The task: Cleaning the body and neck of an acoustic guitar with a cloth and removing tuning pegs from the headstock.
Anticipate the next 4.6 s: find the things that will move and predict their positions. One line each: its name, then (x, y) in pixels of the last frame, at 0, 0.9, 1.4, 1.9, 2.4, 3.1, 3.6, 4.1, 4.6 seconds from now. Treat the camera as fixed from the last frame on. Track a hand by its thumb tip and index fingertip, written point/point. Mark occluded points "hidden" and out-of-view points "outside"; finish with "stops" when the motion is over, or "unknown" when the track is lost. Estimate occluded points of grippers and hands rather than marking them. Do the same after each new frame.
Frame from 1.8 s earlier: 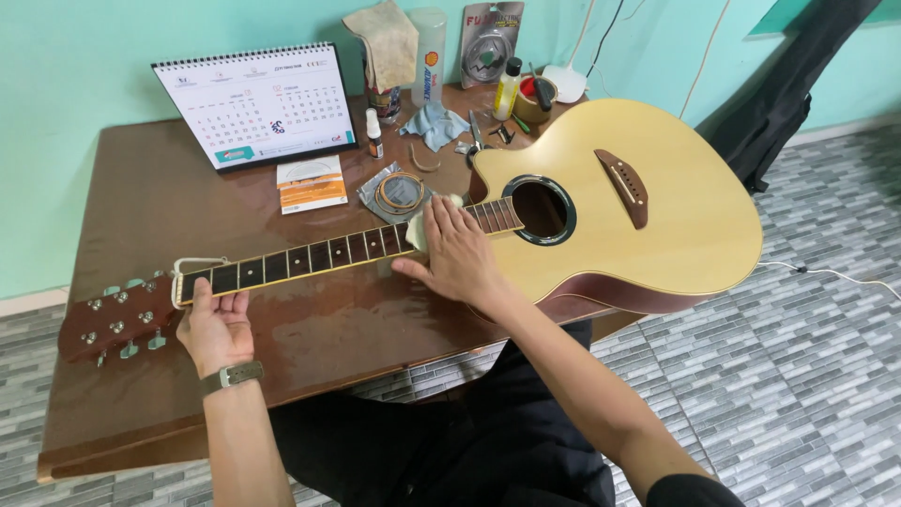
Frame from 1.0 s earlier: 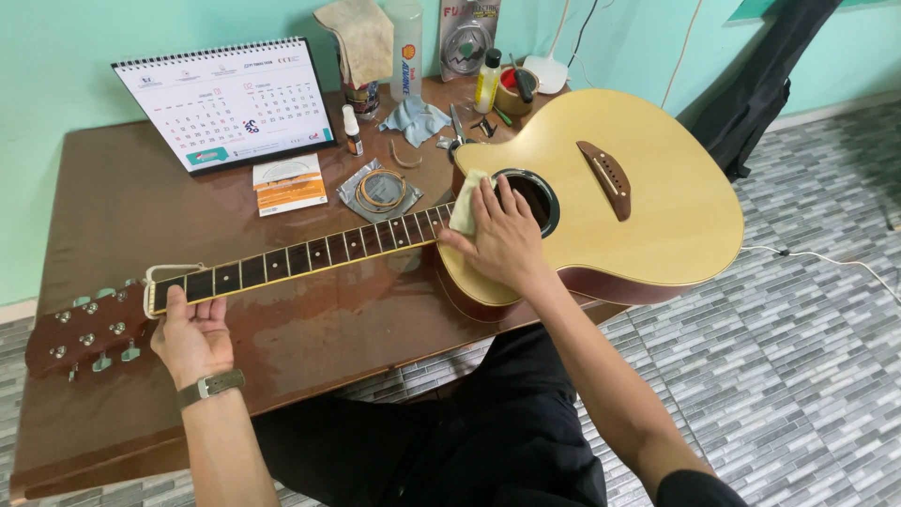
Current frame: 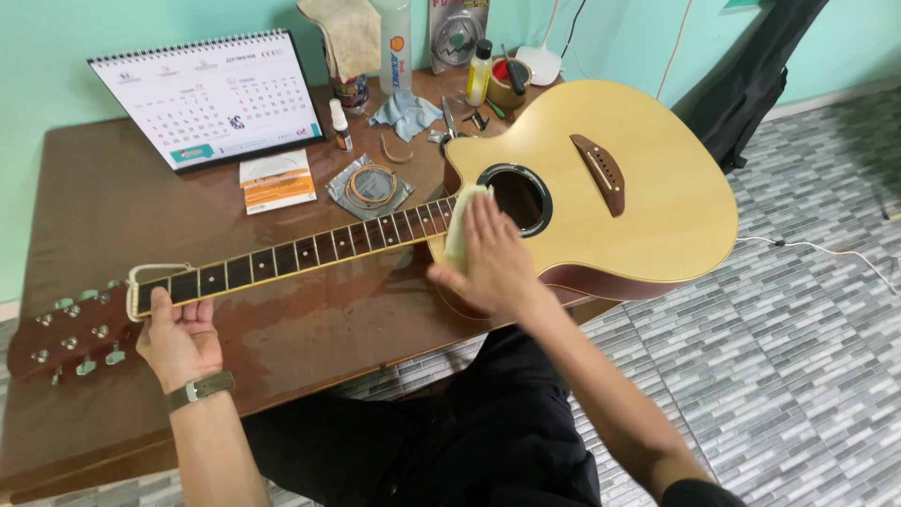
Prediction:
pale yellow cleaning cloth: (462, 225) (510, 240) (510, 252) (635, 226) (552, 126) (506, 127) (549, 112) (555, 112) (586, 203)
right hand: (426, 268)/(466, 200) (475, 309)/(492, 239) (471, 320)/(489, 247) (578, 264)/(618, 217) (504, 148)/(530, 121) (470, 151)/(477, 138) (494, 140)/(498, 114) (503, 133)/(527, 101) (587, 224)/(584, 191)

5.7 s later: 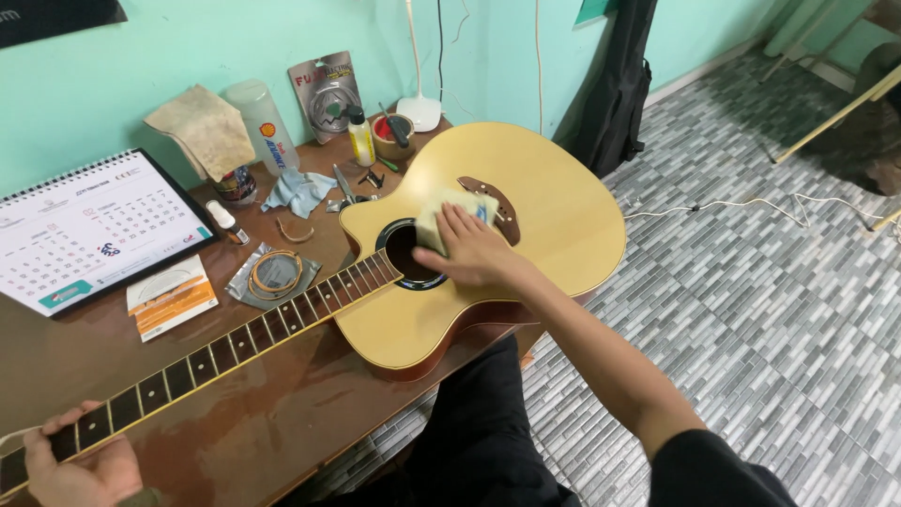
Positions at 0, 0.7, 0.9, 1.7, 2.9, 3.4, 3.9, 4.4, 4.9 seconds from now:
pale yellow cleaning cloth: (455, 214) (522, 266) (564, 258) (549, 169) (417, 189) (552, 192) (541, 180) (477, 192) (491, 209)
left hand: (27, 436)/(46, 432) (401, 341)/(341, 289) (443, 348)/(381, 274) (458, 336)/(399, 280) (471, 316)/(482, 278) (463, 315)/(478, 276) (465, 313)/(479, 273) (464, 313)/(478, 274) (450, 354)/(395, 272)
right hand: (416, 254)/(438, 211) (488, 331)/(510, 267) (524, 306)/(553, 257) (527, 188)/(558, 164) (409, 216)/(399, 191) (534, 227)/(531, 201) (534, 203)/(531, 184) (481, 218)/(466, 197) (491, 246)/(480, 216)

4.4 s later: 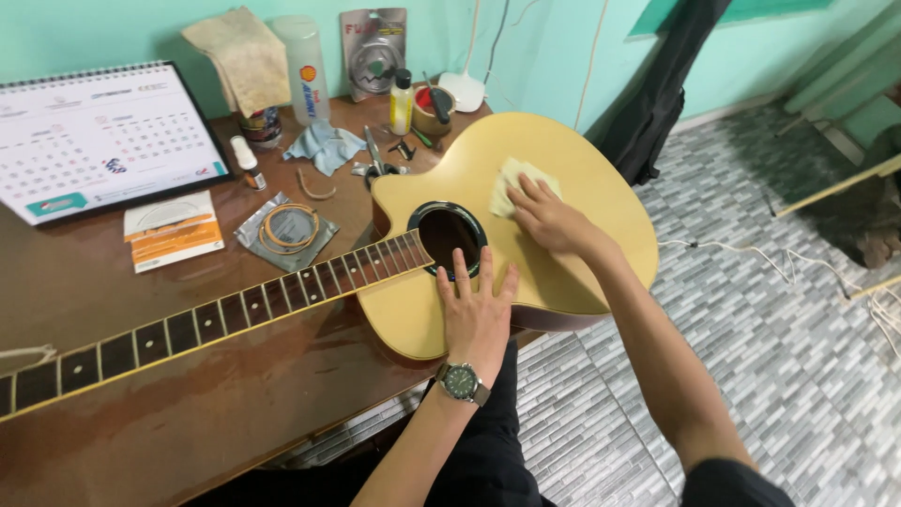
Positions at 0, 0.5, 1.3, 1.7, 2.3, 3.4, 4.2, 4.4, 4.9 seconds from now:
pale yellow cleaning cloth: (520, 184) (533, 205) (437, 178) (502, 141) (604, 204) (507, 166) (400, 207) (475, 157) (499, 196)
left hand: (490, 305)/(512, 269) (476, 345)/(432, 249) (482, 341)/(416, 245) (486, 341)/(418, 248) (487, 332)/(417, 244) (489, 337)/(427, 249) (489, 337)/(424, 250) (498, 338)/(425, 250) (488, 342)/(426, 249)
right hand: (518, 212)/(506, 187) (526, 243)/(520, 210) (424, 207)/(420, 179) (477, 177)/(467, 152) (602, 235)/(592, 218) (486, 180)/(493, 154) (393, 209)/(390, 181) (445, 173)/(461, 147) (468, 216)/(488, 185)

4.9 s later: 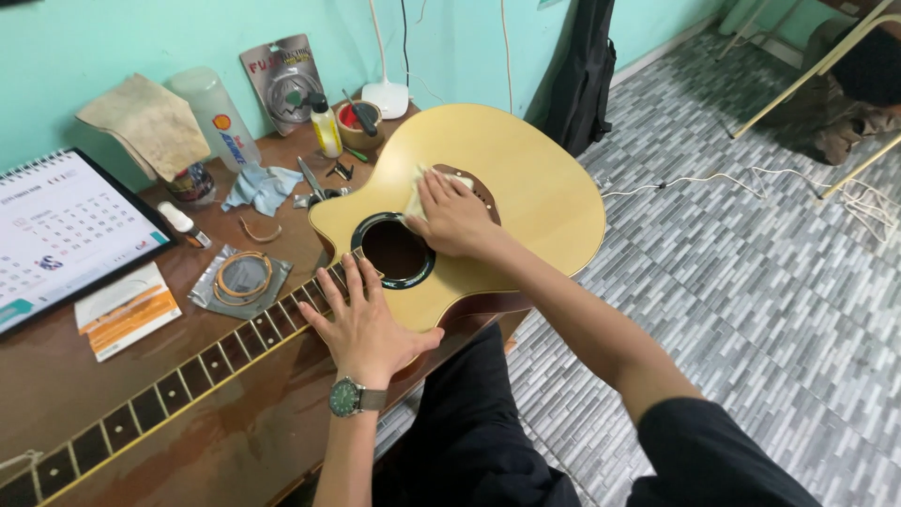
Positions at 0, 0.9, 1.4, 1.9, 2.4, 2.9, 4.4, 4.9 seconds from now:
pale yellow cleaning cloth: (431, 190) (463, 109) (533, 230) (470, 265) (474, 263) (530, 149) (337, 287) (314, 293)
left hand: (445, 335)/(364, 261) (446, 335)/(356, 256) (446, 328)/(356, 250) (445, 332)/(365, 261) (206, 390)/(185, 412) (110, 413)/(78, 422) (130, 413)/(118, 408) (112, 414)/(106, 411)
right hand: (405, 218)/(420, 182) (429, 111)/(443, 93) (512, 252)/(532, 207) (455, 294)/(461, 250) (462, 286)/(460, 245) (519, 160)/(541, 139) (347, 333)/(330, 282) (268, 350)/(268, 297)

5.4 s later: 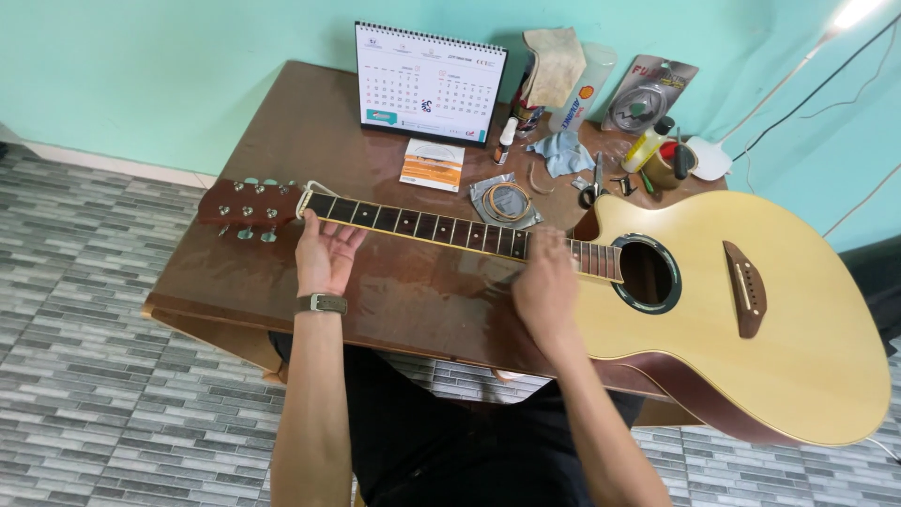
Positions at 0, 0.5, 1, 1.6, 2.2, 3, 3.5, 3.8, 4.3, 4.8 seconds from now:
pale yellow cleaning cloth: (562, 248) (495, 223) (381, 216) (311, 203) (301, 211) (279, 230) (290, 240) (251, 210) (240, 232) (220, 229)
acoustic guitar: (645, 273) (647, 273) (648, 279) (640, 277) (622, 278) (624, 281) (624, 283) (633, 281) (622, 278) (629, 272)
left hand: (306, 210)/(325, 201) (290, 216)/(321, 211) (299, 221)/(332, 211) (271, 225)/(327, 201) (239, 234)/(320, 205) (245, 243)/(316, 209) (252, 246)/(316, 211) (265, 246)/(333, 213) (261, 248)/(336, 214) (302, 225)/(338, 211)
right hand: (539, 269)/(541, 229) (490, 259)/(485, 224) (377, 244)/(357, 211) (348, 241)/(306, 196) (327, 237)/(292, 195) (273, 231)/(268, 224) (279, 229)/(283, 226) (238, 200)/(244, 197) (256, 230)/(252, 234) (223, 234)/(227, 227)

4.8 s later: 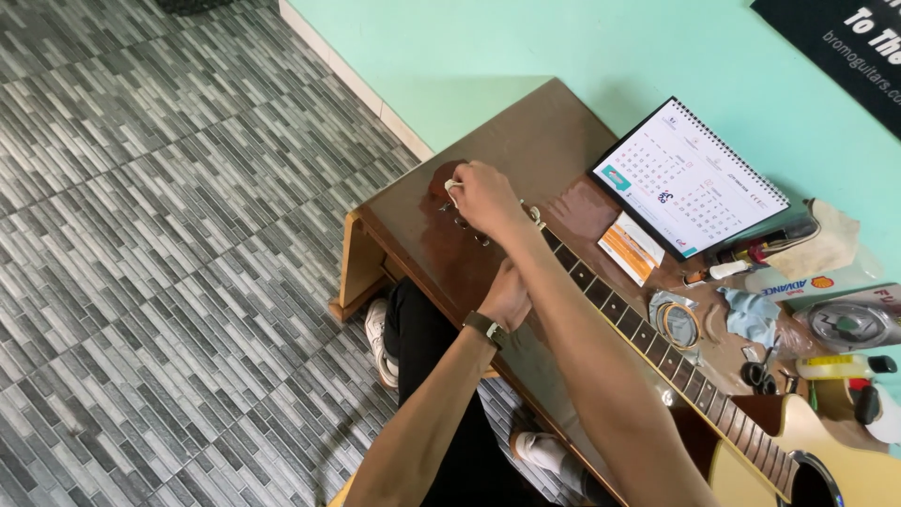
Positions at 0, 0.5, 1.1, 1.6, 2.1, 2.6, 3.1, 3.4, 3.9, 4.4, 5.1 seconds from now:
pale yellow cleaning cloth: (452, 186) (458, 176) (479, 166) (500, 186) (535, 182) (524, 210) (510, 220) (543, 193) (519, 195) (530, 211) (646, 310)
acoustic guitar: (809, 489) (816, 490) (818, 487) (817, 485) (821, 501) outside outside outside outside outside outside
left hand: (523, 230)/(551, 235) (551, 260)/(564, 255) (557, 249)/(564, 238) (558, 246)/(557, 236) (557, 251)/(557, 242) (558, 249)/(559, 238) (556, 254)/(558, 243) (556, 252)/(559, 244) (562, 247)/(562, 243) (547, 261)/(549, 247) (561, 244)/(554, 243)
right hand: (453, 192)/(457, 187) (457, 176)/(468, 178) (478, 171)/(491, 169) (501, 194)/(500, 185) (528, 174)/(526, 166) (522, 203)/(524, 200) (514, 222)/(509, 213) (542, 191)/(537, 184) (515, 196)/(529, 197) (542, 218)/(536, 217) (631, 327)/(666, 316)

